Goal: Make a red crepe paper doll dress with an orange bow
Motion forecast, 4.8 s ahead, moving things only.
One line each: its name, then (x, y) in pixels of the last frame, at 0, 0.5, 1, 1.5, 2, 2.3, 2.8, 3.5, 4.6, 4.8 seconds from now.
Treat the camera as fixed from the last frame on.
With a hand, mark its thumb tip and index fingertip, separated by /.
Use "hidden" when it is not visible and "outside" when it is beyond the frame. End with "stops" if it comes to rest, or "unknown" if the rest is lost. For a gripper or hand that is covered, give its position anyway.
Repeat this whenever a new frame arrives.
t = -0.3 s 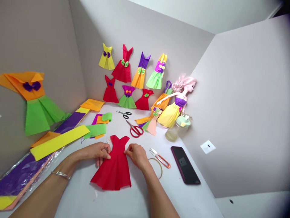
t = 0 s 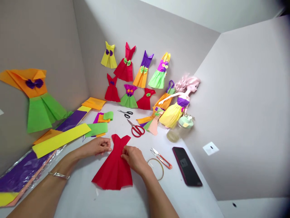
red crepe paper dress: (116, 163) (116, 164) (118, 167) (118, 166) (118, 166) (118, 167) (118, 168) (118, 168) (119, 165) (116, 152)
small orange paper strip: (101, 135) (101, 135) (101, 135) (101, 135) (101, 135) (92, 130) (93, 129) (122, 147) (142, 137) (140, 137)
left hand: (112, 152)/(108, 152) (113, 151)/(111, 152) (114, 154)/(112, 153) (114, 151)/(114, 153) (98, 136)/(100, 134) (97, 129)/(96, 130) (91, 124)/(89, 125) (115, 139)/(116, 134) (119, 135)/(119, 133) (118, 127)/(118, 126)
right hand: (124, 156)/(124, 156) (125, 154)/(126, 155) (127, 153)/(128, 153) (128, 151)/(129, 154) (129, 148)/(131, 153) (129, 147)/(131, 152) (130, 143)/(131, 149) (124, 144)/(127, 147) (145, 134)/(144, 133) (145, 134)/(143, 134)

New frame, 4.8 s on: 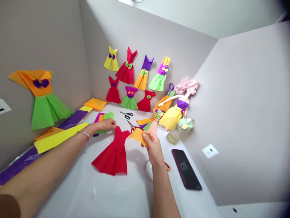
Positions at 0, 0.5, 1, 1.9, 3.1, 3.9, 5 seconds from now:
red crepe paper dress: (115, 151) (115, 133) stops
small orange paper strip: (139, 136) (139, 136) (118, 158) (126, 158) (129, 165) stops
left hand: (118, 127)/(118, 126) (115, 112)/(113, 110) (120, 155)/(118, 155) (128, 187)/(135, 178) (120, 187)/(122, 183) unknown
right hand: (144, 133)/(142, 133) (143, 134)/(141, 134) (124, 154)/(123, 157) (132, 169)/(134, 165) (131, 182)/(127, 184) (131, 187)/(127, 187) (132, 184)/(128, 187)

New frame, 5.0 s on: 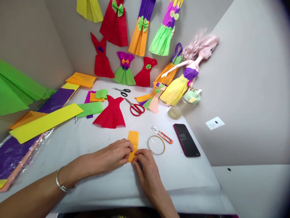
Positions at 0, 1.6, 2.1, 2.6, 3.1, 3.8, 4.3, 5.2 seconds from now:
left hand: (130, 157)/(129, 162) (126, 161)/(128, 164) (126, 157)/(127, 162) (129, 156)/(129, 160) (129, 154)/(128, 158) (127, 154)/(129, 159) (129, 155)/(128, 155) (127, 156)/(129, 158)

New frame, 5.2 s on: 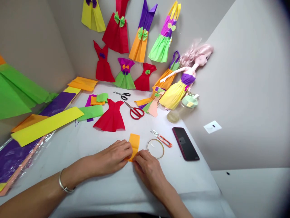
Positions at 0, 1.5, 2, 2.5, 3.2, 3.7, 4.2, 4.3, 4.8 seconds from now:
left hand: (126, 159)/(128, 161) (129, 158)/(128, 162) (128, 161)/(128, 161) (129, 157)/(129, 159) (129, 153)/(128, 157) (127, 153)/(127, 158) (129, 154)/(128, 158) (131, 154)/(128, 155) (127, 152)/(127, 155)
right hand: (136, 160)/(134, 163) (140, 166)/(135, 168) (137, 160)/(134, 161) (135, 160)/(133, 162) (136, 155)/(134, 158) (138, 156)/(135, 160) (140, 163)/(135, 163) (140, 164)/(135, 163) (140, 161)/(136, 164)

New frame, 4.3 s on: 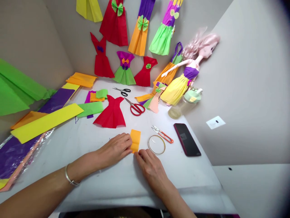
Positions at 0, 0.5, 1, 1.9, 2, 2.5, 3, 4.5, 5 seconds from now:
right hand: (141, 160)/(136, 159) (141, 157)/(137, 160) (138, 152)/(137, 156) (137, 152)/(135, 154) (137, 152)/(135, 154) (140, 152)/(137, 156) (141, 160)/(136, 154) (138, 154)/(136, 157) (138, 151)/(135, 152)

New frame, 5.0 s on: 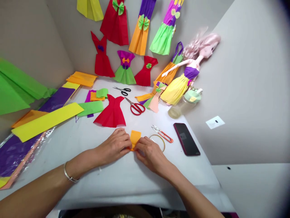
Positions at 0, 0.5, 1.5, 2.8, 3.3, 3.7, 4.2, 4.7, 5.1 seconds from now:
right hand: (138, 150)/(135, 151) (138, 152)/(136, 154) (139, 152)/(137, 155) (140, 157)/(138, 161) (139, 151)/(137, 154) (139, 152)/(139, 156) (139, 153)/(138, 157) (136, 157)/(136, 154) (138, 154)/(136, 155)

